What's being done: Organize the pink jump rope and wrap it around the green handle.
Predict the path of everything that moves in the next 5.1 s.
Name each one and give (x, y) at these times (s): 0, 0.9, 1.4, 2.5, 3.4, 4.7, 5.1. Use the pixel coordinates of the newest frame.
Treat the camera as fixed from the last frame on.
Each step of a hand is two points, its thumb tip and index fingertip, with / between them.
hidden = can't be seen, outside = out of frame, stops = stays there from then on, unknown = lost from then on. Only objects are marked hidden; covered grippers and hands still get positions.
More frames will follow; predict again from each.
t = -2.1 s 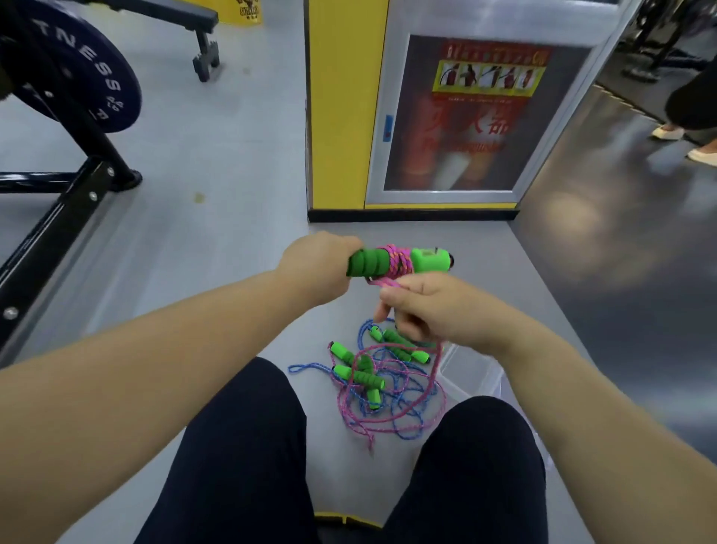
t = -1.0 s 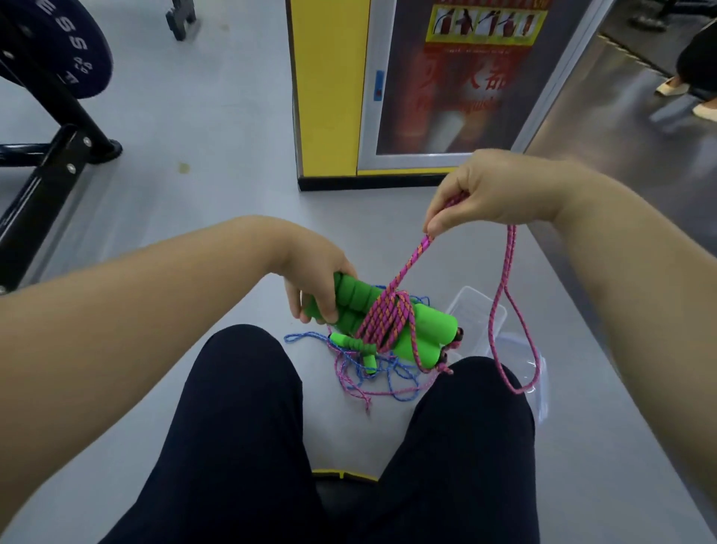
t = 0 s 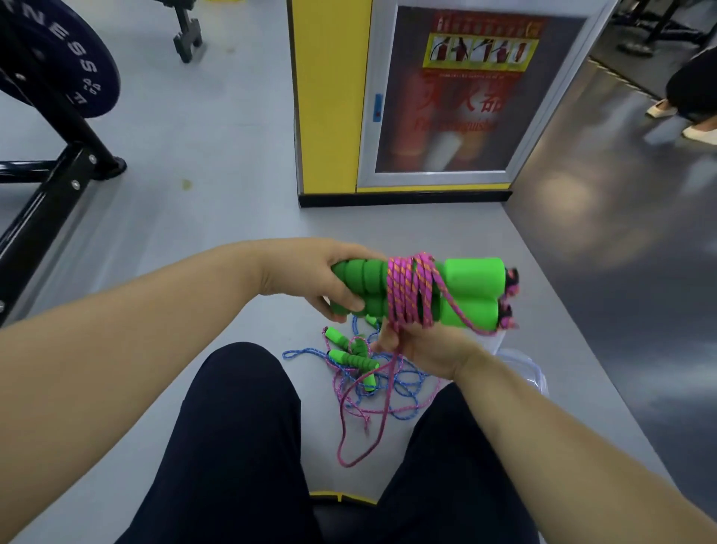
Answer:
pink jump rope with green handles: (412, 292) (375, 260) (405, 333) (364, 232) (430, 315) (385, 303) (369, 307)
left hand: (357, 311)/(396, 279) (325, 259)/(351, 235) (362, 319)/(396, 298) (345, 269)/(344, 257) (387, 305)/(400, 281) (391, 278)/(396, 261) (361, 266)/(390, 283)
right hand: (380, 317)/(382, 328) (378, 283)/(367, 309) (392, 282)/(391, 276) (391, 322)/(384, 346) (461, 229)/(412, 234) (417, 257)/(418, 261) (410, 280)/(411, 273)

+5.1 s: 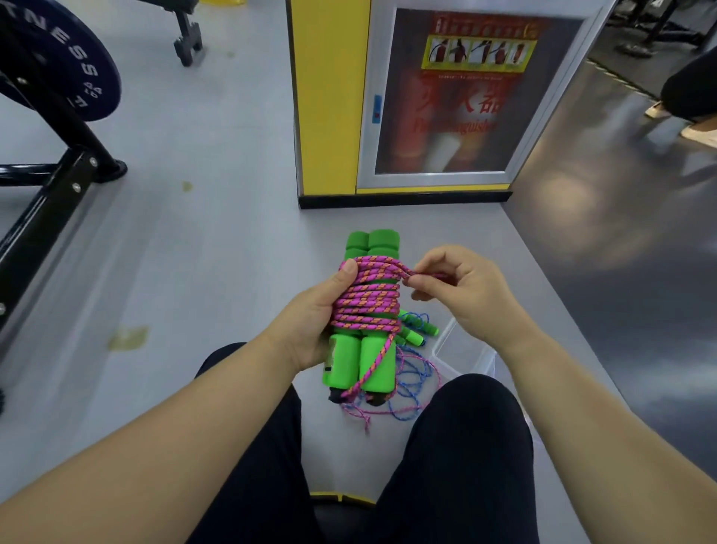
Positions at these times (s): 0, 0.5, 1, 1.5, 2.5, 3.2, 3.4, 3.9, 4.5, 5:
pink jump rope with green handles: (367, 305) (361, 309) (379, 322) (370, 312) (356, 308) (360, 314) (361, 313) (360, 315) (362, 304) (364, 300)
left hand: (359, 264)/(388, 281) (348, 259)/(390, 286) (386, 272)/(403, 300) (391, 312)/(405, 297) (371, 297)/(390, 282) (387, 300)/(393, 275) (387, 296)/(394, 275) (382, 295)/(390, 279) (383, 282)/(381, 265) (383, 281)/(390, 269)
right hand: (409, 278)/(409, 271) (388, 265)/(382, 255) (383, 269)/(378, 254) (395, 253)/(388, 246) (382, 261)/(376, 250) (385, 271)/(384, 264) (387, 264)/(383, 261) (390, 269)/(384, 267) (384, 263)/(374, 258) (392, 262)/(398, 248)

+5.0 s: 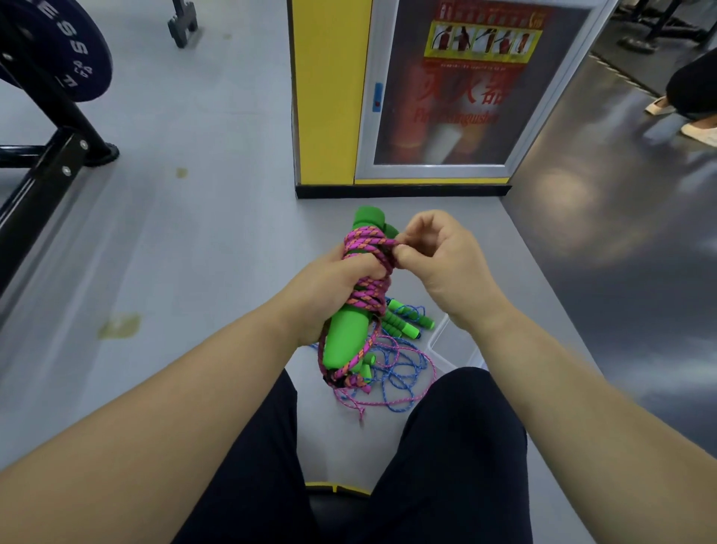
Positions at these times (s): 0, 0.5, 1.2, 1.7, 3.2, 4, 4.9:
pink jump rope with green handles: (364, 292) (374, 285) (371, 292) (365, 298) (367, 294) (364, 297) (356, 304)
left hand: (383, 273)/(391, 260) (391, 262)/(393, 246) (388, 270)/(388, 262) (384, 280)/(389, 273) (386, 275)/(387, 271) (389, 283)/(404, 287) (374, 285)/(382, 284)
right hand: (393, 253)/(400, 238) (396, 247)/(388, 233) (389, 255)/(378, 248) (393, 264)/(374, 258) (394, 262)/(394, 265) (402, 265)/(403, 263) (378, 275)/(381, 280)

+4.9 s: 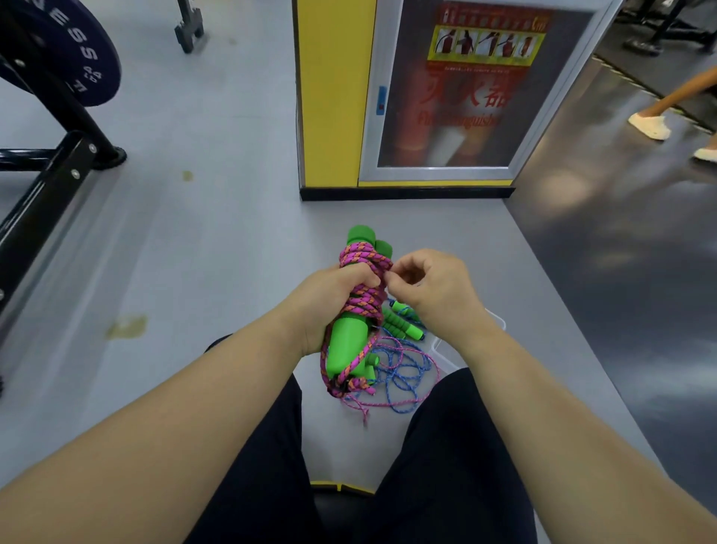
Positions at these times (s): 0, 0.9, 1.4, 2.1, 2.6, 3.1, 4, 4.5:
pink jump rope with green handles: (361, 303) (364, 317) (368, 310) (382, 315) (370, 310) (365, 320) (379, 343) (374, 330)
left hand: (378, 284)/(386, 283) (376, 307)/(408, 300) (381, 307)/(404, 298) (402, 269)/(410, 294) (385, 263)/(389, 287) (383, 278)/(387, 302) (372, 318)/(372, 306) (358, 297)/(362, 294)
right hand: (382, 274)/(385, 279) (390, 293)/(394, 282) (422, 258)/(419, 250) (413, 263)/(406, 248) (390, 287)/(396, 292) (400, 301)/(403, 302) (373, 260)/(363, 275) (371, 260)/(357, 271)

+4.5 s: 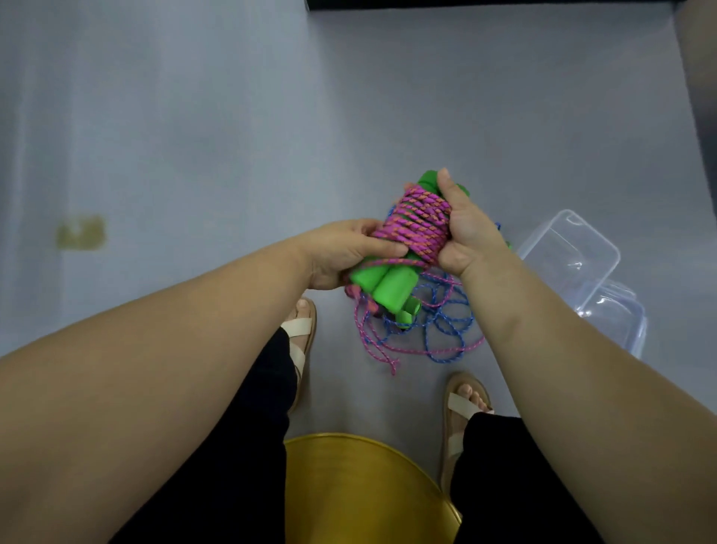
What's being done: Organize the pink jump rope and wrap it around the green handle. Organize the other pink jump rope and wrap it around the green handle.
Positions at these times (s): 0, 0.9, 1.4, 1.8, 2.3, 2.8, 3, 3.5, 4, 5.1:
pink jump rope with green handles: (412, 236) (323, 216) (318, 210) stops
pink jump rope with green handles: (383, 328) (377, 291) (399, 218) (415, 304) hidden hidden hidden (623, 511) hidden outside
blue jump rope with green handles: (437, 320) (437, 320) (437, 320) (437, 320) (437, 320) (437, 320) (437, 320) (437, 320) (437, 320) (453, 369)
left hand: (403, 255)/(410, 245) (310, 243)/(298, 244) (373, 227)/(376, 215) (459, 271)/(457, 282) unknown
right hand: (434, 168)/(404, 192) (369, 277)/(383, 256) (399, 211)/(412, 202) (439, 296)/(423, 311) (442, 388)/(437, 416) unknown

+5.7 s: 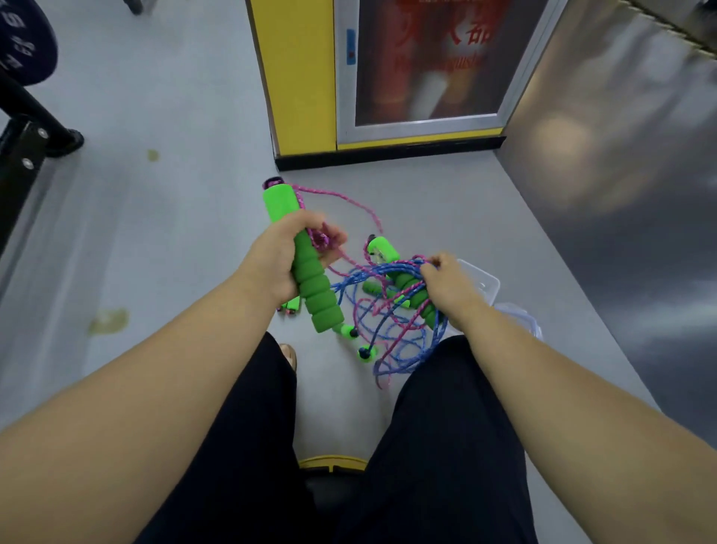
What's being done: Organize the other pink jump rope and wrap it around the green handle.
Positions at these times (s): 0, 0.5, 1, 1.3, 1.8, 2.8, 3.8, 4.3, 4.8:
pink jump rope with green handles: (316, 256) (286, 235) (363, 232) (296, 206) (360, 252) (351, 271) (323, 252) (349, 229) (297, 229)
blue jump rope with green handles: (392, 308) (384, 312) (374, 324) (388, 345) (388, 345) (388, 345) (388, 345) (358, 320) (372, 296)
left hand: (327, 222)/(330, 226) (282, 198)/(273, 202) (374, 185)/(370, 194) (304, 159)/(300, 163) (398, 249)/(387, 236) (390, 268)/(379, 258) (362, 237)/(343, 245) (371, 208)/(368, 212) (308, 208)/(307, 211)
right hand: (421, 265)/(418, 268) (445, 257)/(431, 251) (355, 291)/(349, 278) (423, 266)/(419, 287) (393, 159)/(385, 176) (400, 164)/(385, 196) (397, 201)/(388, 215) (378, 281)/(371, 263) (401, 249)/(393, 259)

